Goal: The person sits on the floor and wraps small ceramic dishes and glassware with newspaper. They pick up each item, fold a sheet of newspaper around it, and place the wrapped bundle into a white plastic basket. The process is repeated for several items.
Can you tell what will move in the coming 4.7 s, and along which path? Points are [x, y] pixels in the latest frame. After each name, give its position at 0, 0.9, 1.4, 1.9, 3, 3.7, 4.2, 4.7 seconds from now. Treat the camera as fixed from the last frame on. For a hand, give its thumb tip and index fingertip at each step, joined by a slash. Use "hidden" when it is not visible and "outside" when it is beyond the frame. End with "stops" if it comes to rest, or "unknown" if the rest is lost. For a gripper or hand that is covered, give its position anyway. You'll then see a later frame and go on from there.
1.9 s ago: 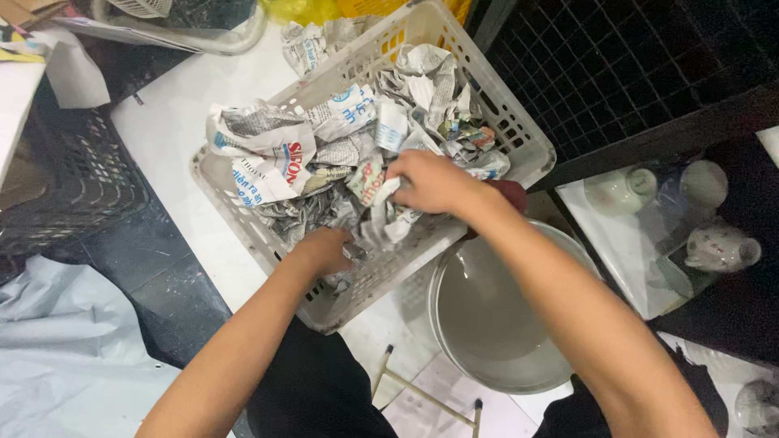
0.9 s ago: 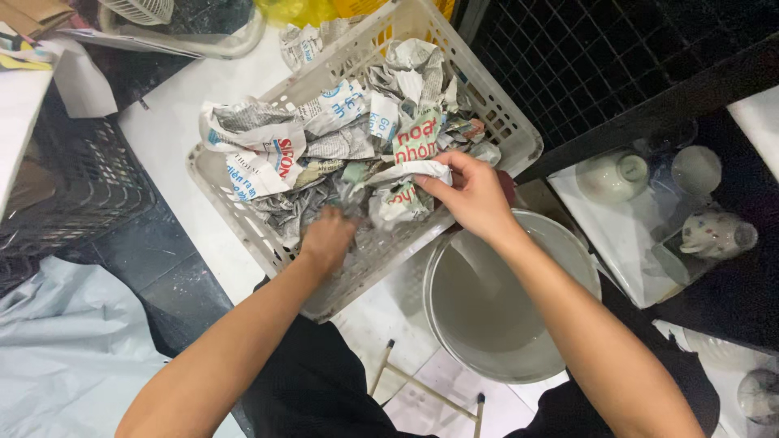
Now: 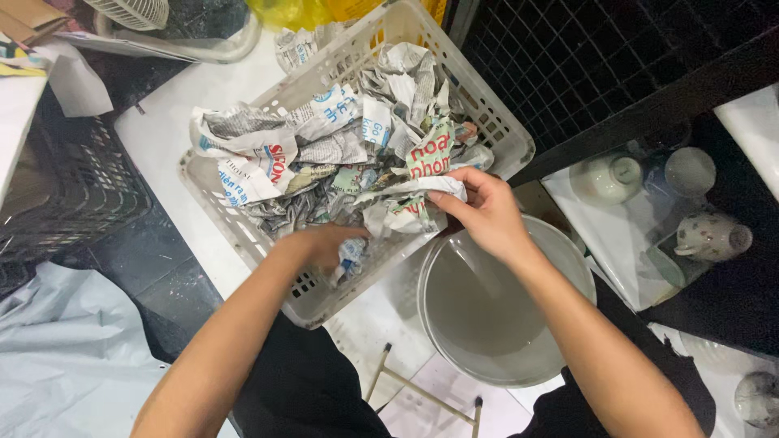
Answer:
newspaper piece with green and red print: [416, 183] [413, 189] [427, 227] [484, 266] [482, 297] [468, 245] [501, 229] [492, 207]
newspaper-wrapped bundle with blue print: [351, 255] [335, 230] hidden hidden hidden hidden hidden hidden
left hand: [330, 275]/[367, 237] [350, 263]/[356, 239] [343, 261]/[353, 245] [441, 273]/[450, 226] [473, 263]/[471, 264] [459, 241]/[461, 222] [473, 273]/[486, 237] [484, 271]/[475, 202]
right hand: [436, 197]/[436, 185] [429, 202]/[429, 192] [448, 236]/[464, 231] [507, 270]/[502, 260] [504, 290]/[503, 276] [503, 272]/[496, 243] [543, 239]/[550, 217] [496, 289]/[499, 251]

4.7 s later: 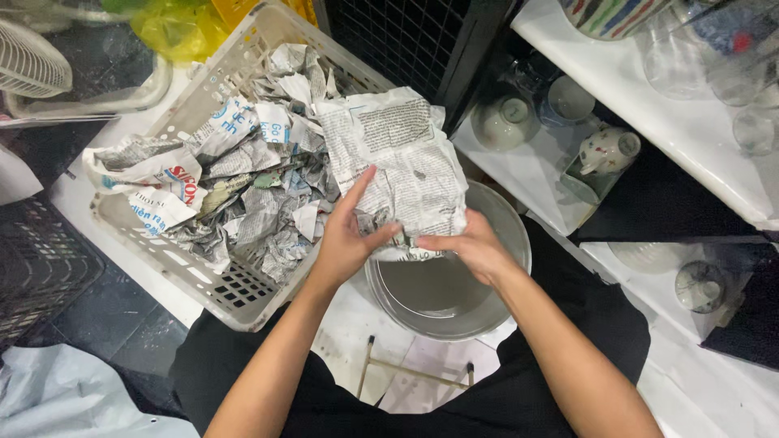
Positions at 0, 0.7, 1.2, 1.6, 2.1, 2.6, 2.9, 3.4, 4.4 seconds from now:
newspaper piece with green and red print: [396, 170] [390, 182] [431, 217] [427, 207] [424, 207] [424, 205] [426, 207] [418, 217] [371, 177]
clear drinking glass: hidden hidden hidden hidden hidden hidden [545, 73] [507, 156] [417, 216]
left hand: [400, 228]/[375, 169] [403, 228]/[395, 189] [434, 261]/[434, 210] [428, 252]/[426, 200] [425, 249]/[423, 196] [423, 246]/[421, 189] [425, 246]/[424, 188] [415, 248]/[350, 165] [372, 216]/[385, 211]
right hand: [422, 244]/[421, 211] [410, 262]/[407, 233] [476, 197]/[495, 180] [488, 138]/[547, 116] [477, 119]/[544, 99] [517, 93]/[567, 62] [526, 78]/[570, 47] [523, 185]/[532, 155] [432, 247]/[419, 190]

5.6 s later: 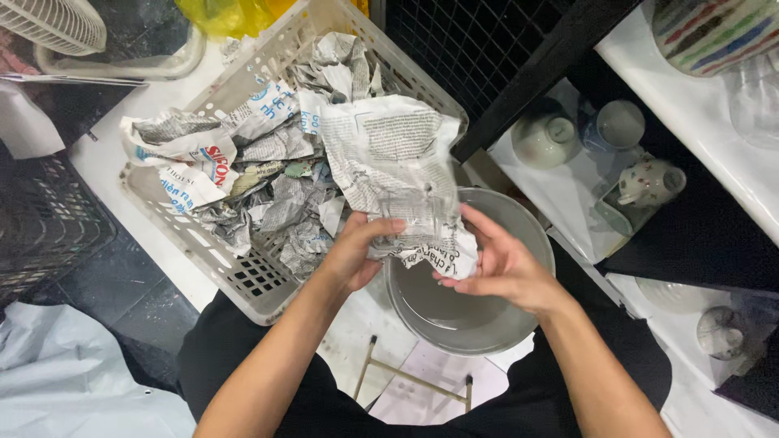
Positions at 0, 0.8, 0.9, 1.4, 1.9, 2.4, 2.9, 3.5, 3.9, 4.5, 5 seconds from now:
newspaper piece with green and red print: [399, 180] [419, 194] [434, 182] [428, 194] [445, 187] [447, 186] [457, 180] [458, 183] [447, 185] [440, 194] [446, 207]
clear drinking glass: [436, 234] [442, 239] [441, 233] [447, 231] [449, 225] [455, 226] hidden hidden hidden hidden hidden
left hand: [397, 227]/[404, 206] [431, 240]/[422, 207] [443, 260]/[427, 220] [439, 276]/[451, 245] [445, 260]/[418, 213] [420, 246]/[396, 218] [423, 254]/[422, 244] [420, 258]/[422, 245] [436, 264]/[429, 244] [443, 269]/[442, 248] [450, 274]/[447, 230]
right hand: [463, 289]/[454, 207] [430, 258]/[442, 212] [441, 241]/[451, 202] [449, 240]/[441, 210] [450, 233]/[452, 205] [457, 230]/[457, 205] [462, 229]/[462, 203] [463, 230]/[469, 196] [458, 234]/[462, 199] [486, 206]/[475, 205] [494, 211]/[482, 203]

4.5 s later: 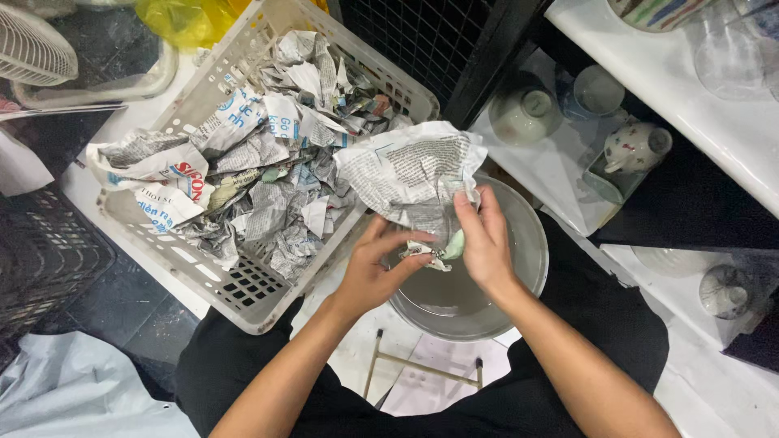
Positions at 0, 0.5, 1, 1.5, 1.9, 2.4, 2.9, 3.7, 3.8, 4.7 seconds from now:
newspaper piece with green and red print: [414, 186] [420, 200] [414, 217] [405, 214] [422, 227] [425, 217] [431, 214] [431, 239] [431, 239] [415, 247]
left hand: [425, 262]/[422, 241] [431, 267]/[424, 223] [421, 253]/[426, 225] [395, 236]/[410, 232] [397, 231]/[379, 228] [405, 225]/[380, 208] [397, 226]/[385, 208] [412, 250]/[417, 217] [416, 248]/[421, 228] [407, 231]/[408, 230]
right hand: [460, 194]/[452, 193] [468, 198]/[457, 192] [438, 208]/[432, 196] [401, 274]/[431, 210] [416, 235]/[436, 210] [422, 223]/[450, 208] [430, 215]/[458, 187] [434, 223]/[443, 193] [435, 227]/[449, 193] [434, 234]/[415, 226]

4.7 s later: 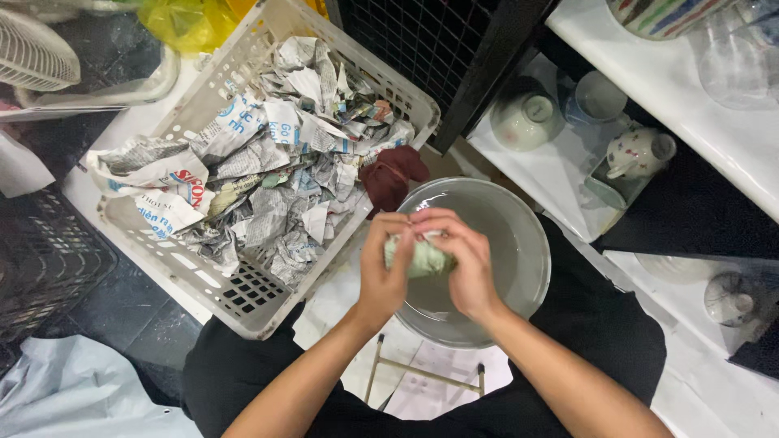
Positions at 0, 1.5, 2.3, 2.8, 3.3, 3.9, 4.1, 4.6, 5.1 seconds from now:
newspaper piece with green and red print: [417, 253] [343, 255] outside [152, 239] [142, 239] [209, 258] [223, 262] hidden hidden
left hand: [410, 238]/[411, 236] [437, 273]/[433, 237] [289, 265]/[292, 212] [293, 268]/[275, 241] [290, 255]/[282, 226] [311, 263]/[299, 256] [312, 266]/[297, 252] [317, 282]/[297, 266] [321, 273]/[296, 243]
right hand: [437, 240]/[418, 232] [441, 226]/[427, 228] [294, 220]/[294, 186] [330, 249]/[326, 241] [317, 271]/[328, 252] [325, 263]/[332, 237] [337, 261]/[339, 242] [349, 220]/[346, 210] [337, 235]/[334, 218]

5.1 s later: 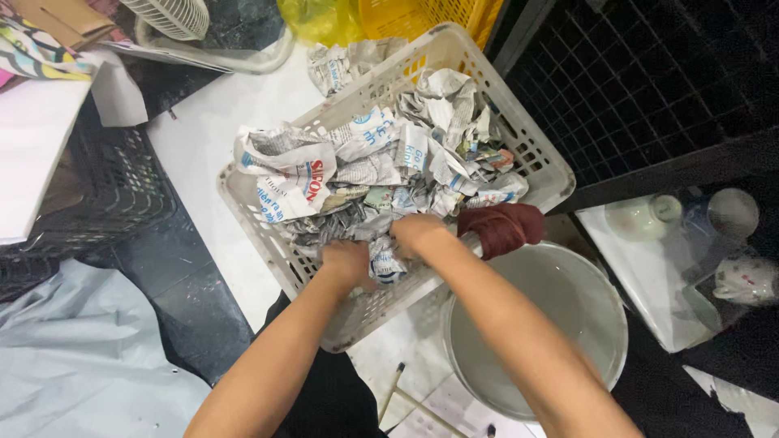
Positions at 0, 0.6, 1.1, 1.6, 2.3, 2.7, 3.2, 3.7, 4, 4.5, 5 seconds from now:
large newspaper sheet with photo and blue headline: [377, 223] [387, 221] [387, 214] [407, 208] [359, 180] [434, 166] [536, 261] [516, 306] [492, 263] [513, 214] [492, 217]
left hand: [376, 291]/[357, 252] [390, 268]/[382, 259] [394, 256]/[373, 220] [396, 213]/[356, 185] [277, 141]/[311, 117] [362, 188]/[399, 161] [428, 324]/[409, 282] [468, 242]/[466, 231] [414, 198]/[399, 189] [456, 299]/[463, 259] [430, 265]/[433, 232]
right hand: [403, 259]/[402, 240] [413, 247]/[415, 241] [391, 205]/[397, 200] [438, 165]/[434, 170] [476, 186]/[463, 153] [510, 220]/[473, 206] [580, 291]/[575, 255] [555, 325]/[545, 299] [560, 301]/[556, 263] [595, 259]/[647, 205] [561, 277]/[631, 203]

